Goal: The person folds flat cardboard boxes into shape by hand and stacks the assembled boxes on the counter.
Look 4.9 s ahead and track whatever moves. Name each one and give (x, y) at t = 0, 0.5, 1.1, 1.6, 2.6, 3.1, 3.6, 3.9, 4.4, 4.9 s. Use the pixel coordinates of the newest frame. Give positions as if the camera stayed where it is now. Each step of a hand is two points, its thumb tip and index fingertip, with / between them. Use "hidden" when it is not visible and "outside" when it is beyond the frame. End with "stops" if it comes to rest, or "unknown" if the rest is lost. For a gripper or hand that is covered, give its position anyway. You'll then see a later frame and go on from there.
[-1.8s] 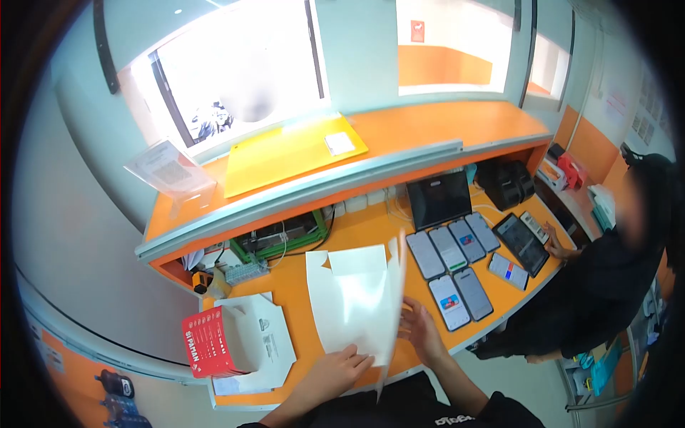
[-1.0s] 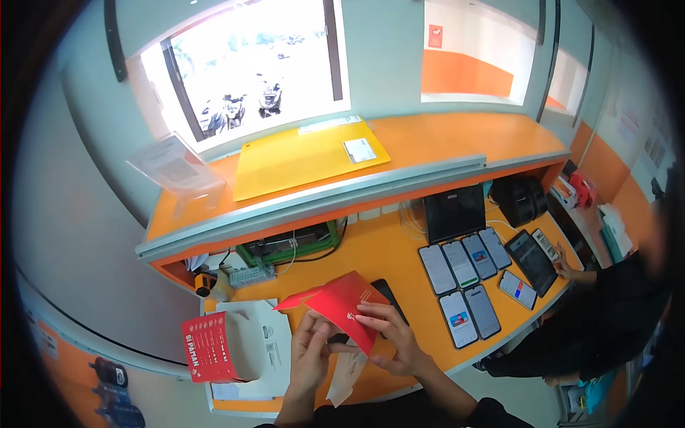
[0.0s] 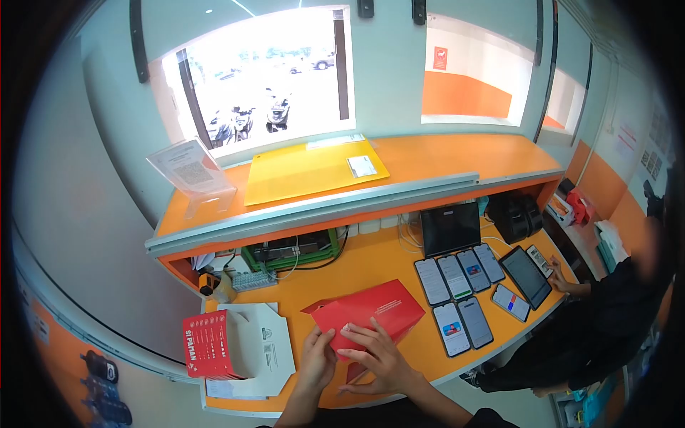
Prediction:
red and white cardboard box: (366, 319) (362, 307) (334, 325) (350, 320) (348, 323) (346, 322) (342, 326) (367, 324) (371, 339) (345, 343)
left hand: (329, 327)/(334, 315) (341, 321)/(343, 300) (328, 337)/(322, 317) (350, 340)/(351, 329) (343, 363)/(349, 355) (346, 363)/(356, 360) (339, 369)/(351, 366) (359, 365)/(365, 359) (377, 387)/(326, 330) (294, 345)/(315, 327)
right hand: (340, 384)/(341, 348) (365, 370)/(370, 342) (365, 369)/(363, 348) (379, 358)/(387, 346) (387, 355)/(389, 348) (375, 362)/(374, 360) (364, 370)/(364, 366) (372, 366)/(376, 358) (387, 358)/(393, 356) (342, 395)/(340, 382)

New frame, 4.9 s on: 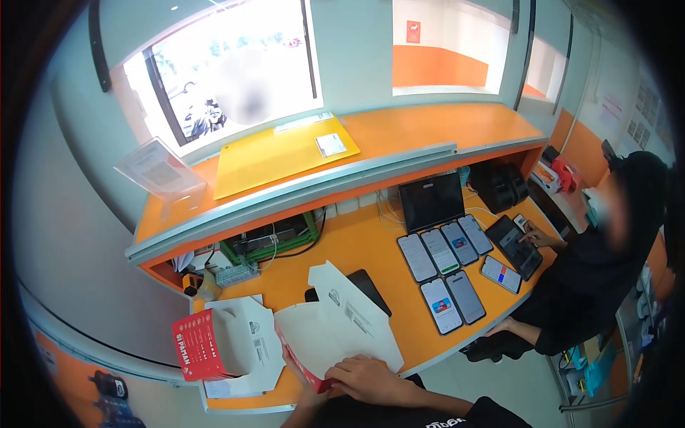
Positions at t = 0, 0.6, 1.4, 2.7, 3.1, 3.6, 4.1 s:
red and white cardboard box: (330, 332) (336, 329) hidden (375, 353) (329, 350) (246, 337) (247, 333)
right hand: (333, 385)/(329, 372) (346, 388)/(339, 376) (387, 344)/(366, 308) (384, 398)/(371, 394) (334, 394)/(328, 390) (257, 370)/(252, 368) (256, 368)/(249, 362)

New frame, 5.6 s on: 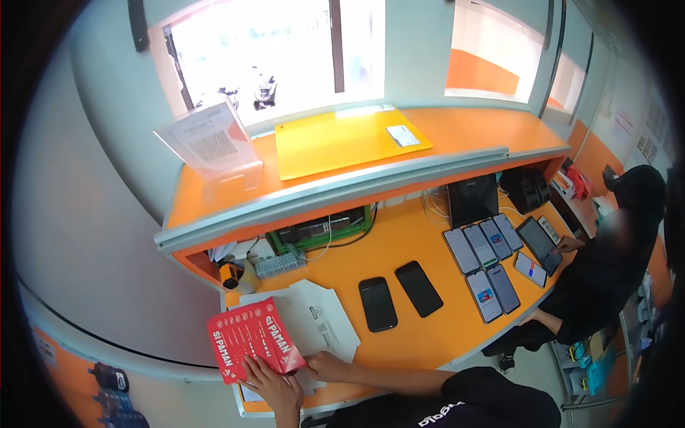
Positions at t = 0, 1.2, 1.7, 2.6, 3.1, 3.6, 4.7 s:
stack of nested red boxes: (246, 340) (248, 341) (248, 343) (256, 354) (259, 350) (258, 352) (254, 354)
left hand: (285, 375)/(255, 356) (287, 369)/(256, 354) (286, 368)/(254, 355) (250, 344)/(225, 326) (261, 313)/(251, 309) (254, 312)/(250, 308) (299, 374)/(265, 338)
right hand: (301, 364)/(300, 358) (303, 365)/(299, 365) (296, 368)/(290, 363) (315, 348)/(303, 343) (274, 296)/(268, 297) (267, 297)/(260, 293) (307, 353)/(294, 350)

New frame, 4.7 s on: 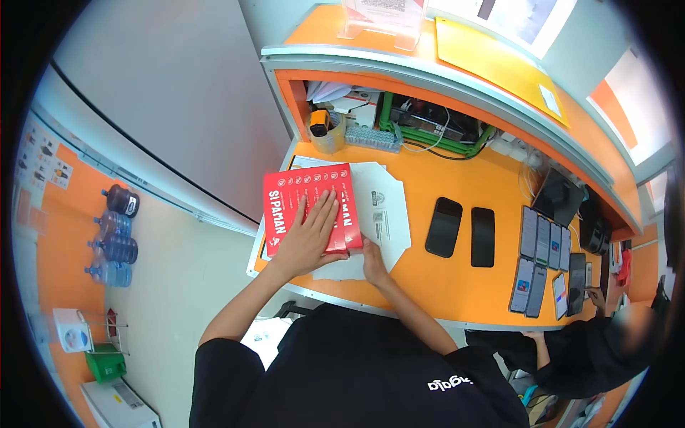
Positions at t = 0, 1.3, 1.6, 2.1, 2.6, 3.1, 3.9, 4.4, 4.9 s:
red and white cardboard box: (265, 338) (265, 338) (265, 338) (265, 338) (275, 346) (276, 337) (252, 344) (263, 344) (231, 376)
left hand: (346, 255)/(335, 200) (448, 329)/(462, 317) (453, 362)/(467, 358) (357, 367)/(351, 361) (311, 351)/(287, 354) (314, 357)/(302, 357) (286, 354)/(277, 352) (271, 348)/(257, 345) (245, 396)/(220, 388)
right hand: (365, 236)/(349, 227) (464, 292)/(469, 279) (460, 292)/(474, 273) (456, 292)/(473, 272) (458, 292)/(468, 273) (462, 293)/(471, 276) (463, 293)/(472, 278) (461, 292)/(470, 278) (450, 314)/(456, 301)

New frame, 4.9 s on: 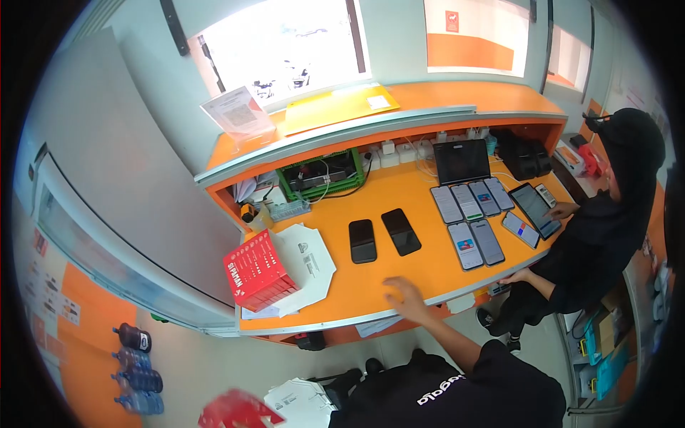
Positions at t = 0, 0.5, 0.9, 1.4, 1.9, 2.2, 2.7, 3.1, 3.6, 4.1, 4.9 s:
red and white cardboard box: (238, 412) (391, 305) (400, 287) (448, 283) (356, 208) (334, 214) (328, 194) (327, 203) (329, 202) (324, 184) (377, 203)
left hand: (231, 398)/(218, 404) (414, 343)/(405, 329) (424, 324)/(423, 319) (427, 297)/(425, 288) (342, 241)/(348, 228) (351, 244)/(348, 232) (326, 217)/(328, 207) (320, 220)/(322, 209) (331, 228)/(326, 216) (353, 230)/(343, 215) (377, 269)/(387, 266)
right hand: (386, 295)/(384, 283) (425, 356)/(411, 327) (454, 319)/(439, 317) (474, 323)/(467, 290) (404, 303)/(385, 280) (376, 264)/(374, 231) (374, 257)/(362, 225) (366, 256)/(350, 231) (365, 241)/(356, 214) (365, 235)/(375, 206) (390, 219)/(380, 207)

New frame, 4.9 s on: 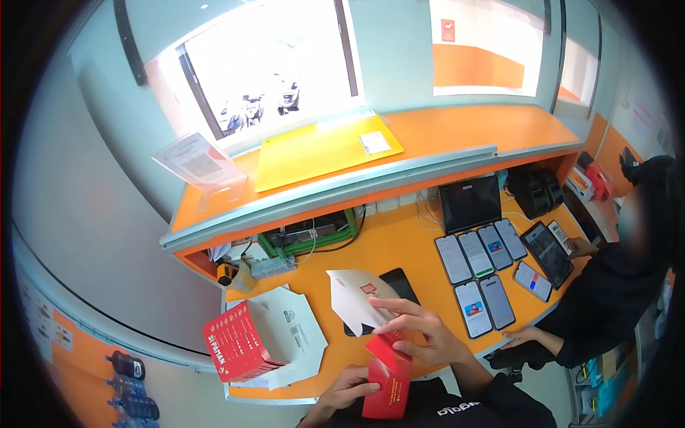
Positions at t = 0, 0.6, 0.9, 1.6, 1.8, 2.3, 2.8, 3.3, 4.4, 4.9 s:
red and white cardboard box: (377, 337) (398, 347) (390, 344) (379, 347) (381, 348) (379, 343) (402, 309) (381, 297) (363, 318) (367, 322)
left hand: (375, 382)/(387, 375) (385, 381)/(399, 379) (387, 379)/(398, 380) (385, 388)/(393, 375) (384, 387)/(387, 387) (385, 381)/(379, 391) (382, 361)/(377, 335) (326, 310)/(345, 297) (318, 310)/(316, 297) (356, 320)/(336, 311)
right hand: (392, 341)/(380, 327) (412, 354)/(421, 346) (401, 359)/(413, 351) (397, 371)/(407, 364) (398, 370)/(406, 357) (397, 370)/(402, 358) (437, 282)/(404, 289) (410, 279)/(385, 290) (407, 285)/(376, 294) (405, 284)/(368, 293)

